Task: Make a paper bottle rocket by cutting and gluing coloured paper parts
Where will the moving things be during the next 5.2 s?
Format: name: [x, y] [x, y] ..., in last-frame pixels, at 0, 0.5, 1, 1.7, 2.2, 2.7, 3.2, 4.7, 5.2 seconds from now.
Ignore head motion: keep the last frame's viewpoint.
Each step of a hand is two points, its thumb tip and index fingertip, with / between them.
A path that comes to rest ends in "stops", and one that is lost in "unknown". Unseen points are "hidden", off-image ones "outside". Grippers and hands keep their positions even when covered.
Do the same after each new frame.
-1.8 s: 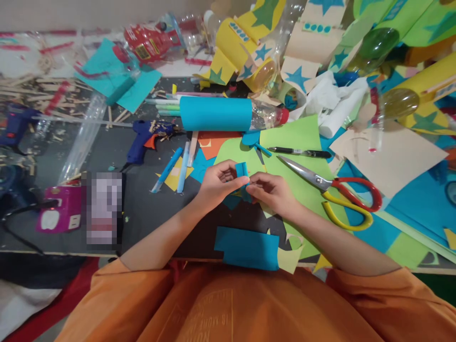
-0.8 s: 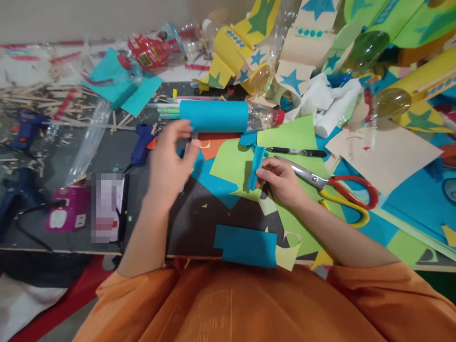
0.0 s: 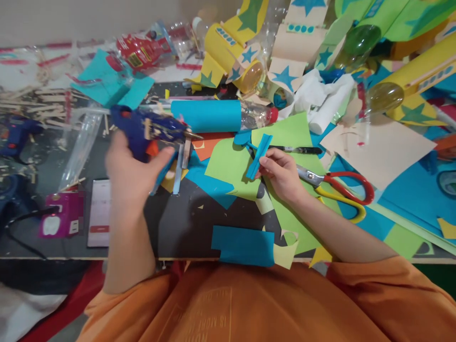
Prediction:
folded blue paper strip: [259, 157] [258, 156] [257, 156] [255, 158] [251, 164] [246, 169] [244, 174] [251, 166] [249, 166]
blue hot glue gun with orange trigger: [145, 129] [199, 156] [205, 162] [206, 162] [203, 160] [200, 158] [195, 155] [139, 144] [139, 144]
left hand: [168, 149]/[145, 134] [204, 168]/[189, 149] [201, 169]/[195, 159] [200, 169]/[196, 163] [197, 168]/[194, 161] [195, 166]/[190, 160] [192, 165]/[186, 157] [215, 162]/[216, 159] [249, 178]/[243, 177]
right hand: [258, 159]/[262, 163] [257, 156]/[262, 161] [257, 156]/[261, 161] [254, 159]/[259, 164] [250, 167]/[254, 171] [241, 174]/[250, 178] [237, 181]/[248, 184] [248, 169]/[253, 172] [246, 169]/[252, 174]

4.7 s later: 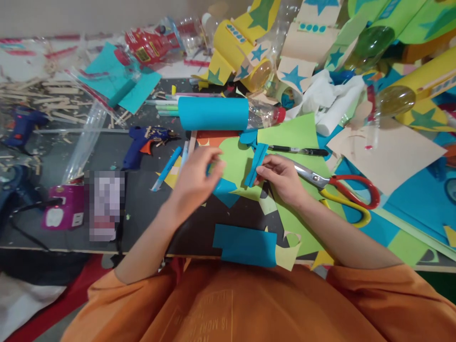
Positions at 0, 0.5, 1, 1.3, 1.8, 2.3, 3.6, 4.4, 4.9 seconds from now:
folded blue paper strip: [256, 165] [254, 165] [252, 168] [252, 168] [250, 169] [248, 171] [245, 174] [248, 171] [251, 173]
left hand: [220, 160]/[221, 157] [254, 177]/[248, 176] [246, 174]/[242, 176] [246, 173]/[243, 173] [246, 172]/[242, 173] [242, 176]/[239, 155] [246, 179]/[248, 176] [243, 175]/[245, 175] [249, 180]/[240, 179]
right hand: [255, 168]/[258, 171] [252, 168]/[257, 174] [253, 169]/[256, 170] [253, 170]/[257, 171] [253, 171]/[255, 168] [249, 172]/[254, 174] [252, 171]/[255, 162] [256, 166]/[261, 155] [249, 175]/[253, 174]

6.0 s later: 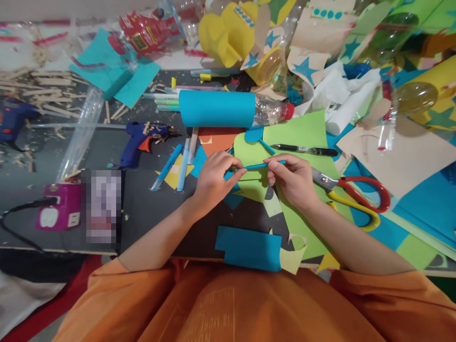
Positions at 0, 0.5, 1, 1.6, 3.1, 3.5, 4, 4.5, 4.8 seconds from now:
folded blue paper strip: [259, 166] [259, 164] [253, 163] [229, 156] [227, 151] [226, 155] [243, 164] [238, 161] [238, 161]
blue hot glue gun with orange trigger: [143, 136] [143, 136] [143, 136] [143, 136] [143, 136] [143, 136] [143, 136] [144, 133] [135, 127]
rounded light green paper cutout: [249, 154] [249, 154] [249, 154] [252, 158] [250, 164] [266, 170] [290, 147] [294, 142] [297, 141]
left hand: [246, 169]/[240, 172] [245, 171]/[234, 162] [246, 173]/[252, 154] [236, 156]/[230, 158] [227, 164]/[228, 156] [230, 162]/[228, 149] [233, 166]/[246, 163] [146, 147]/[128, 145] [144, 150]/[118, 132]
right hand: [267, 162]/[265, 164] [277, 155]/[267, 155] [258, 168]/[250, 159] [249, 179]/[245, 165] [268, 170]/[264, 147] [259, 170]/[255, 171] [277, 154]/[267, 161] [274, 153]/[263, 172] [277, 152]/[262, 173]

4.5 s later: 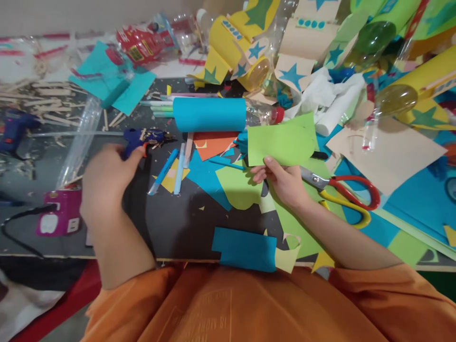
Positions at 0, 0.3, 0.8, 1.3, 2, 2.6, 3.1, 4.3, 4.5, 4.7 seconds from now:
blue hot glue gun with orange trigger: [141, 140] [133, 135] [205, 148] [194, 148] [202, 152] [203, 152] [202, 151] [192, 143] [189, 142] [188, 144]
rounded light green paper cutout: [281, 145] [284, 145] [285, 144] [283, 142] [283, 143] [282, 144] [282, 145] [273, 151] stops
left hand: [143, 153]/[126, 152] [141, 155]/[116, 139] [213, 159]/[196, 144] [203, 161]/[186, 146] [201, 164]/[193, 151] [197, 165]/[193, 157] [198, 164]/[191, 156] [191, 158]/[182, 144] [193, 157]/[180, 144] [199, 158]/[181, 144]
right hand: [264, 156]/[255, 174] [267, 155]/[255, 175] [268, 153]/[258, 174] [268, 151]/[259, 174] [267, 152]/[259, 175] [268, 152]/[258, 174] [266, 154]/[260, 177] [259, 163]/[257, 184] stops

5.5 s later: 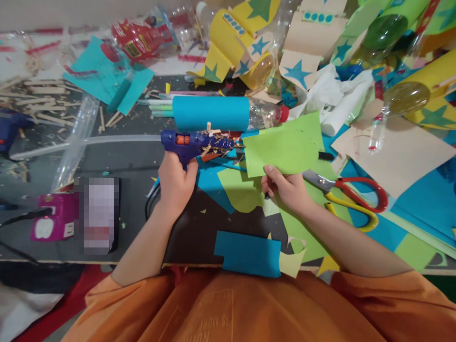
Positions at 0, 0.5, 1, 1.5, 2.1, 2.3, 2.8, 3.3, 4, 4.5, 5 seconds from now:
folded blue paper strip: [229, 166] [229, 166] [229, 166] [229, 166] [229, 166] [229, 166] [232, 152] [242, 156] [242, 160] [242, 162] [240, 167]
blue hot glue gun with orange trigger: [192, 144] [185, 141] [193, 145] [180, 139] [131, 139] [138, 139] [131, 142] stops
rounded light green paper cutout: [279, 154] [277, 155] [280, 152] [276, 156] [284, 149] [285, 149] [296, 146] [283, 155] [279, 158] [278, 160] [275, 164]
left hand: [192, 160]/[184, 146] [193, 156]/[175, 139] [190, 161]/[183, 147] [185, 157]/[172, 140] [142, 163]/[124, 149] [146, 151]/[128, 137] [228, 158]/[227, 161] [247, 165]/[241, 154] [249, 165]/[241, 153] [251, 164]/[240, 152] [246, 161]/[240, 164]
right hand: [265, 166]/[262, 186] [262, 167]/[262, 189] [265, 165]/[262, 186] [260, 170]/[261, 192] [265, 162]/[264, 185] [267, 161]/[264, 185] [275, 159]/[278, 174] [259, 170]/[261, 186] [256, 172]/[257, 186] [253, 175]/[253, 188] [251, 179]/[254, 191]

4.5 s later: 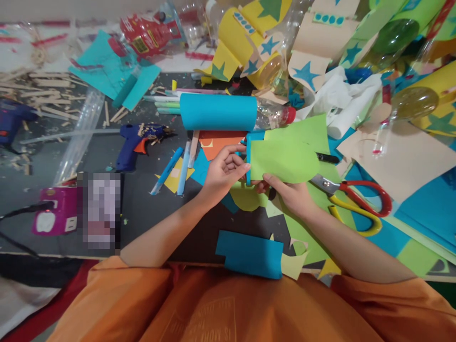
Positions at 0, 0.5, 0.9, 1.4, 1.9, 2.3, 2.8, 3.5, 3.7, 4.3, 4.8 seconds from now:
folded blue paper strip: [249, 161] [246, 166] [248, 169] [256, 171] [260, 172] [259, 174] [260, 172] [259, 169] [261, 167] [259, 174] [256, 173]
rounded light green paper cutout: [284, 161] [281, 164] [273, 152] [274, 142] [262, 136] [262, 143] [264, 141] [266, 135] [267, 132] [263, 143] [261, 142]
left hand: [257, 164]/[245, 151] [252, 161]/[245, 163] [251, 163]/[238, 166] [257, 173]/[240, 170] [257, 175]/[250, 164] [259, 175]/[256, 165] [261, 174]/[254, 172] [255, 168]/[242, 168] [252, 165]/[239, 159] [259, 177]/[250, 156] [256, 174]/[246, 155]
right hand: [259, 175]/[258, 188] [256, 179]/[258, 191] [265, 169]/[268, 187] [262, 178]/[258, 165] [262, 175]/[260, 170] [260, 178]/[257, 174] [260, 176]/[255, 173] [265, 170]/[272, 177] [267, 168]/[272, 175] [261, 172]/[269, 158] [261, 173]/[265, 160]

